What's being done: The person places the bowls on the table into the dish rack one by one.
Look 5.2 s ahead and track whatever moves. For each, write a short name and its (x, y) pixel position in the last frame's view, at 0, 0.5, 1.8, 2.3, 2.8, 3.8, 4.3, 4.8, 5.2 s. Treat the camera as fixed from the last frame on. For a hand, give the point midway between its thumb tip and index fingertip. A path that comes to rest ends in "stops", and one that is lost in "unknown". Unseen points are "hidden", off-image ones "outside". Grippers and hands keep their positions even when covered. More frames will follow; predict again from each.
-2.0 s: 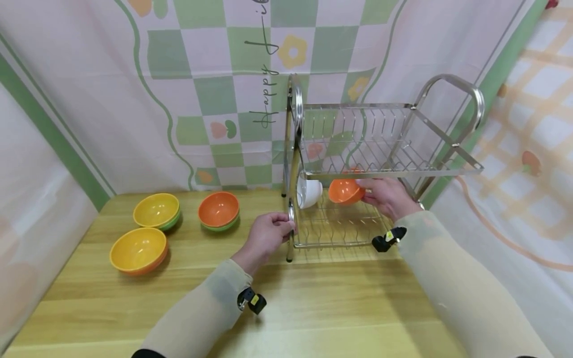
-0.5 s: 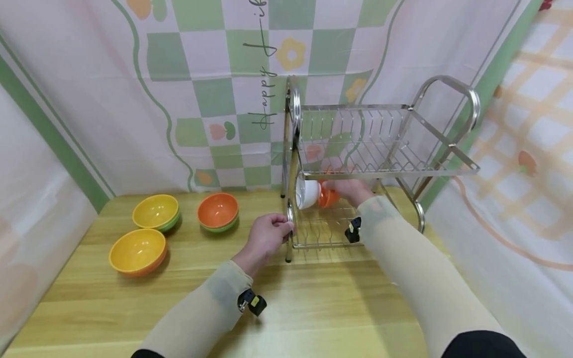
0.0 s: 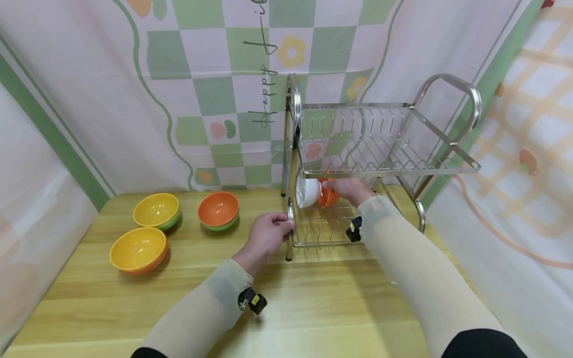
left hand: (305, 223) (305, 223) (305, 223) (305, 223) (305, 223) (305, 224) (303, 220) (286, 210) (266, 212)

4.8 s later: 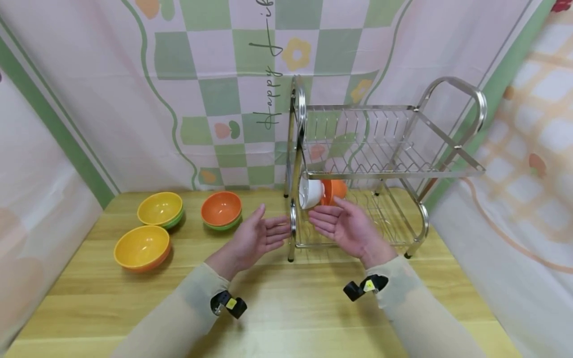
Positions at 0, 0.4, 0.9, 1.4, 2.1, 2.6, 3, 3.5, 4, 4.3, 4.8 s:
left hand: (289, 211) (269, 212) unknown
right hand: (337, 202) (330, 203) (317, 207) (304, 218) stops

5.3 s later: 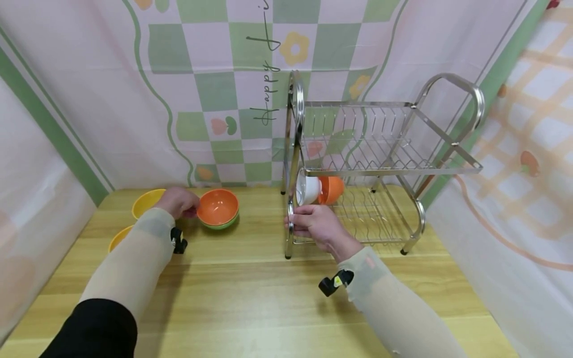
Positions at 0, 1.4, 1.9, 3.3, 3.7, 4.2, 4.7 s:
orange bowl: (218, 207) (210, 198) (219, 201) (226, 223) (236, 234) (251, 245) (259, 255)
left hand: (209, 210) (209, 197) (214, 196) (220, 218) (229, 227) (242, 237) (250, 245)

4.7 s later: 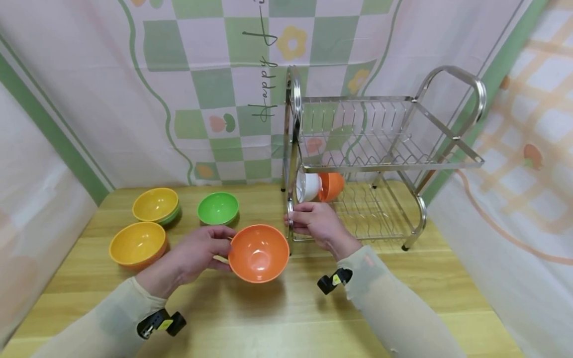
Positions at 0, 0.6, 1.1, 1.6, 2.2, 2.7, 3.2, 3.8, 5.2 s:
orange bowl: (259, 253) (261, 255) (262, 255) (264, 253) (273, 253) (275, 254) (275, 255) (278, 254) (357, 214)
left hand: (250, 243) (252, 246) (252, 245) (254, 244) (263, 245) (264, 247) (265, 246) (267, 244) (292, 206)
right hand: (300, 213) (300, 212) (313, 206) (324, 218) (307, 235) (306, 236) (307, 236) (310, 237) (389, 208)

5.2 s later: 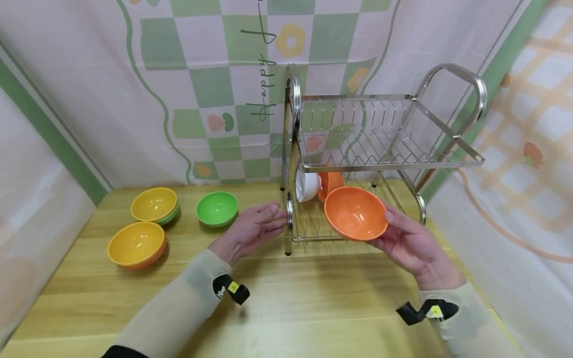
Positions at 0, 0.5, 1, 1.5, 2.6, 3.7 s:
orange bowl: (356, 213) (368, 201) (373, 188) (368, 184) (360, 184) (350, 185)
left hand: (291, 206) (303, 214) stops
right hand: (389, 207) (402, 198) (405, 182) (399, 176) (381, 176) (366, 177)

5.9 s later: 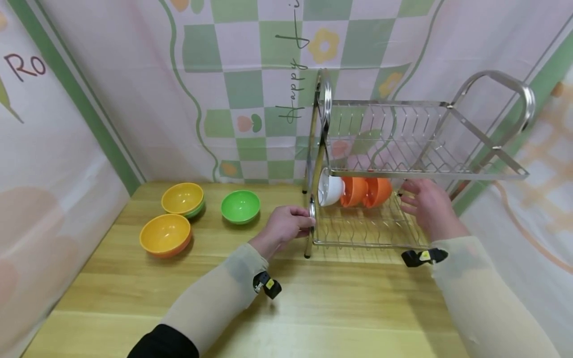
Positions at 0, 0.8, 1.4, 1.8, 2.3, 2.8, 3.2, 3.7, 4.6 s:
left hand: (326, 220) (325, 220) (325, 220) (317, 208) (255, 177) (224, 189) (225, 194) (235, 199) (239, 203)

